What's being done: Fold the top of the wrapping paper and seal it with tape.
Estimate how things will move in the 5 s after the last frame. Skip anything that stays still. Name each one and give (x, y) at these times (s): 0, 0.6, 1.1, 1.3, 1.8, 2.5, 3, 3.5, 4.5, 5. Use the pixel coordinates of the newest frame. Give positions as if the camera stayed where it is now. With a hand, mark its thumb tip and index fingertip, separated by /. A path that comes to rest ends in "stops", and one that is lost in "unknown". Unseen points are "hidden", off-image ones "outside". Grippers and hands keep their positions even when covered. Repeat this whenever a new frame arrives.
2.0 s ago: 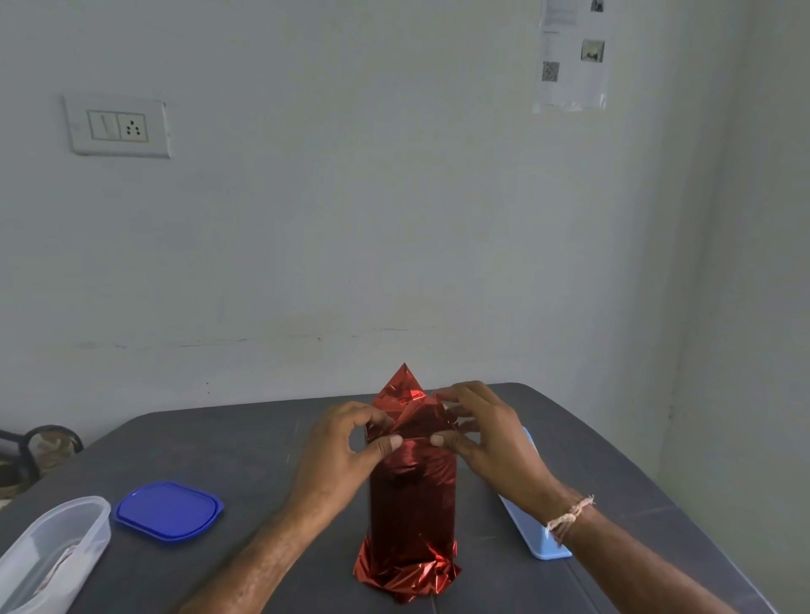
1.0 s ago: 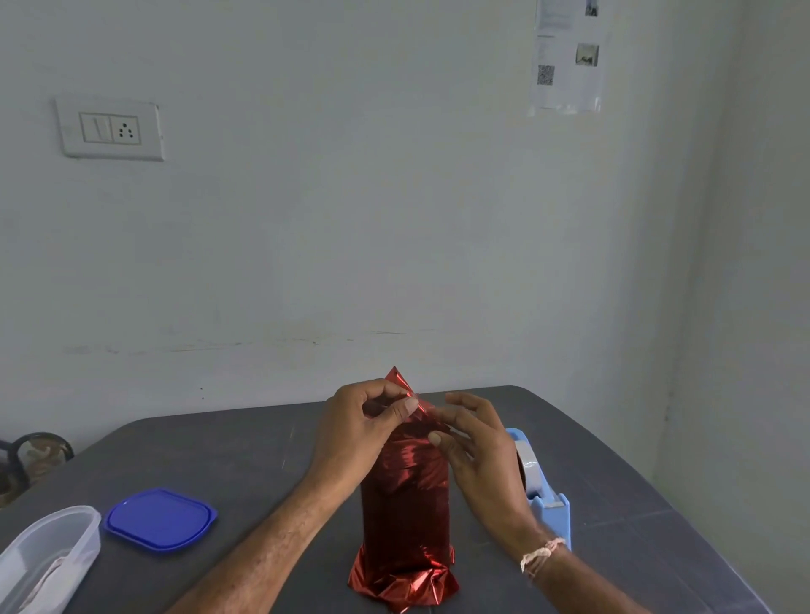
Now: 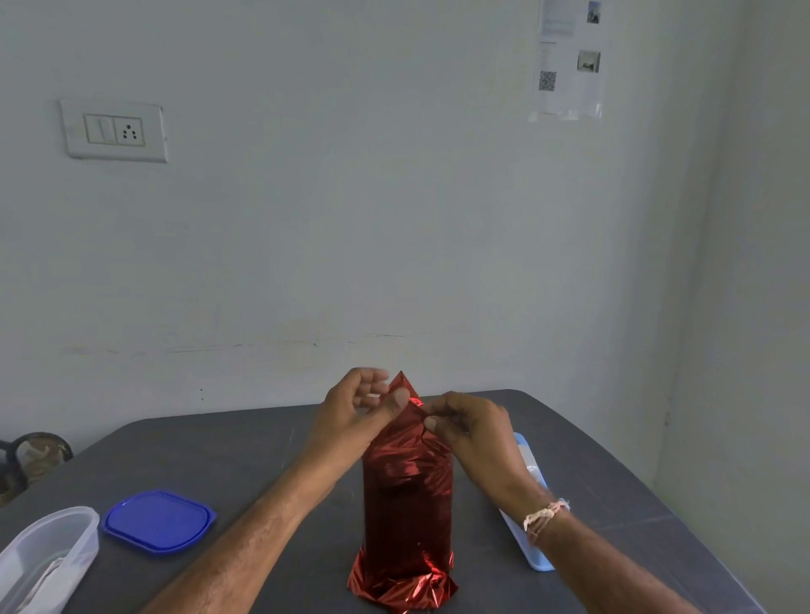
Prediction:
left hand: (407, 393)/(393, 378) (390, 432)/(385, 437) (390, 434)/(387, 426) (390, 423)/(390, 423) (406, 411)/(381, 399) (409, 418)/(401, 421) (412, 417)/(402, 423) (408, 419)/(401, 425) stops
right hand: (430, 422)/(424, 412) (423, 416)/(424, 413) (421, 415)/(426, 418) (420, 416)/(426, 419) (418, 417)/(426, 419) (420, 421)/(418, 417) (413, 419)/(416, 418) (412, 420)/(413, 416) (553, 484)/(554, 490) (538, 489)/(548, 495)

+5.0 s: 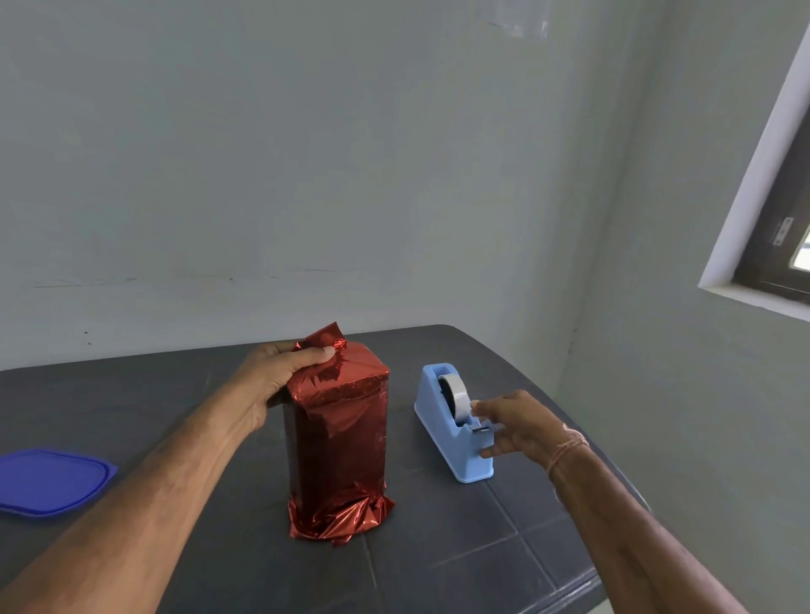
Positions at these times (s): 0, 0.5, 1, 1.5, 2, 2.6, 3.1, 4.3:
right hand: (468, 413)/(477, 417) (476, 423)/(478, 434) (480, 435)/(477, 451) (481, 443)/(475, 452) (461, 407)/(455, 419) (339, 347)/(352, 352) (338, 362)/(354, 355) (337, 354)/(360, 363)

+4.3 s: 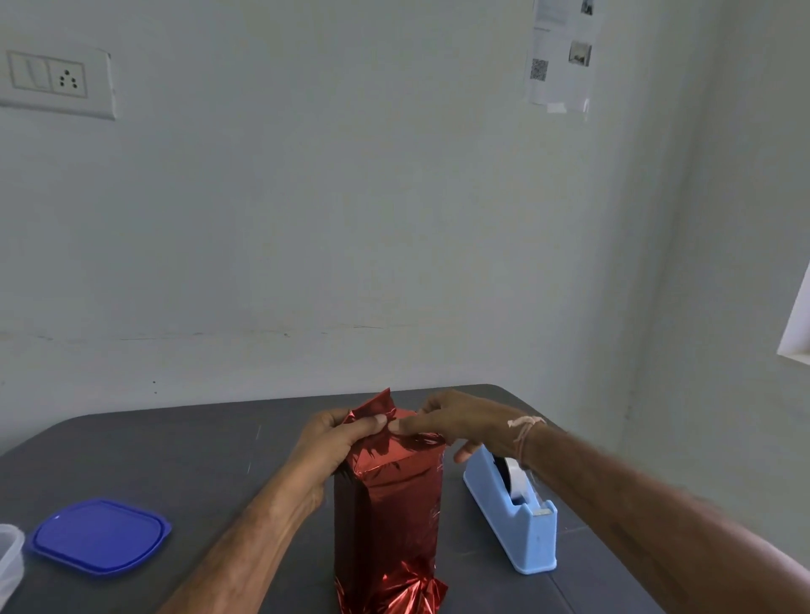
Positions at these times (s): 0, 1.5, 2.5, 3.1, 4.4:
box wrapped in shiny red paper: (389, 515) (376, 518) (373, 517) (375, 516) (371, 524)
left hand: (388, 420)/(385, 423) (373, 425)/(365, 425) stops
right hand: (394, 422)/(414, 431) (532, 491)/(538, 508) (537, 514)/(539, 525) (546, 529)/(538, 543) (361, 420)/(387, 440)

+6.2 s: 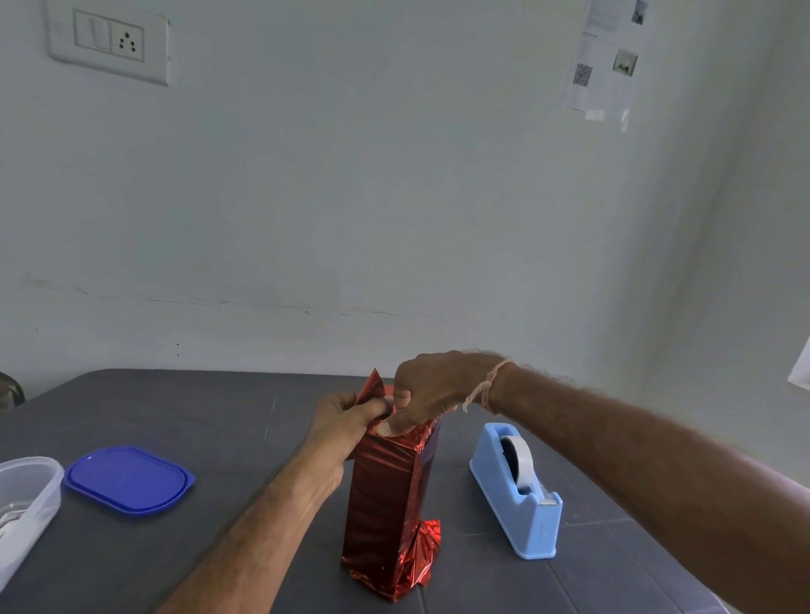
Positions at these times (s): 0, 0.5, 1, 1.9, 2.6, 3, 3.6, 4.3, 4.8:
box wrapped in shiny red paper: (390, 494) (390, 492) (394, 490) (422, 495) (421, 503) (417, 514) (413, 521) (406, 517) (400, 509)
left hand: (397, 396)/(395, 404) (395, 398)/(391, 404) (395, 400)/(389, 402) (430, 418)/(424, 418) (428, 477)/(406, 399) (418, 469)/(406, 409) (422, 474)/(408, 415) (411, 450)/(396, 414) (410, 428)/(416, 409)

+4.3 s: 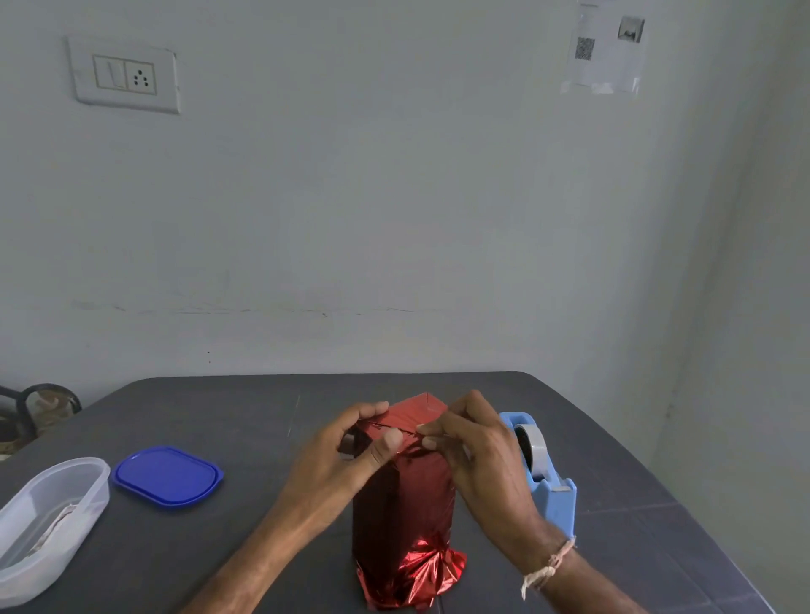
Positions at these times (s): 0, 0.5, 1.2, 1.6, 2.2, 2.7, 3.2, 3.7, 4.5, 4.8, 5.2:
left hand: (399, 438)/(393, 406) (406, 419)/(413, 400) (417, 419)/(417, 401) (417, 419)/(419, 402) (413, 419)/(415, 402) (413, 421)/(416, 402) (412, 421)/(415, 403) (410, 419)/(413, 402) stops
right hand: (431, 434)/(424, 429) (434, 404)/(438, 430) (489, 402)/(472, 410) (557, 470)/(565, 493) (552, 472)/(553, 477) (557, 492)/(564, 503) (565, 503)/(557, 516) (562, 520)/(556, 537) (408, 391)/(427, 396) (402, 407)/(434, 409) (410, 412)/(440, 416)

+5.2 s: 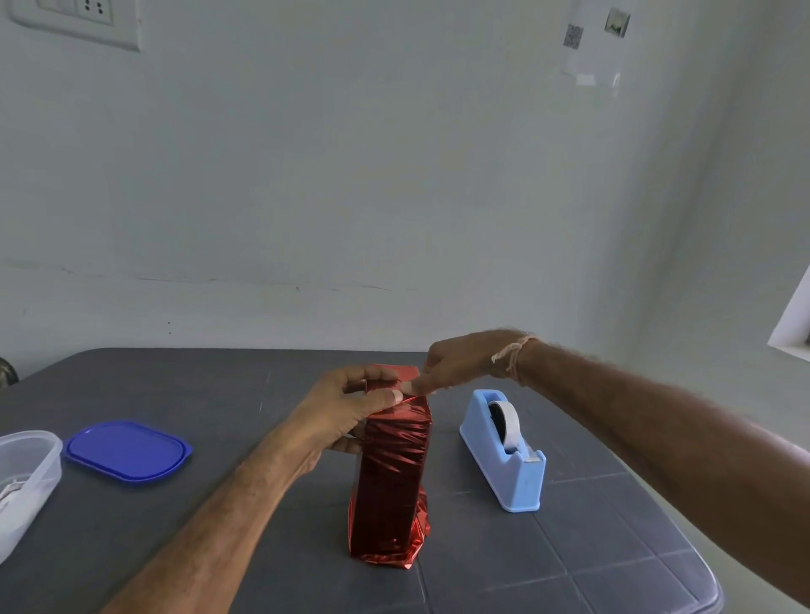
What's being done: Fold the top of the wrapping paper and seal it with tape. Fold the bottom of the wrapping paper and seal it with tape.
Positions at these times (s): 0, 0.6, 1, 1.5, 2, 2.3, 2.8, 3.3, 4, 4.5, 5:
box wrapped in shiny red paper: (390, 468) (393, 466) (392, 462) (392, 462) (390, 463) (390, 461) (396, 460) (373, 468) (374, 508) (377, 470) (388, 465)
left hand: (402, 387)/(401, 371) (403, 390)/(404, 372) (400, 390)/(401, 370) (402, 391)/(402, 371) (400, 390)/(404, 373) (398, 388)/(393, 365) (413, 381)/(380, 375) (325, 349)/(341, 416) (377, 450)/(364, 450) (381, 459)/(360, 414) (413, 396)/(381, 343)
right hand: (398, 386)/(424, 391) (405, 385)/(405, 405) (415, 379)/(405, 412) (419, 379)/(405, 411) (414, 404)/(416, 427) (428, 407)/(409, 442) (439, 412)/(418, 417) (437, 405)/(401, 426) (379, 456)/(388, 437) (387, 434)/(408, 395) (388, 448)/(418, 376)

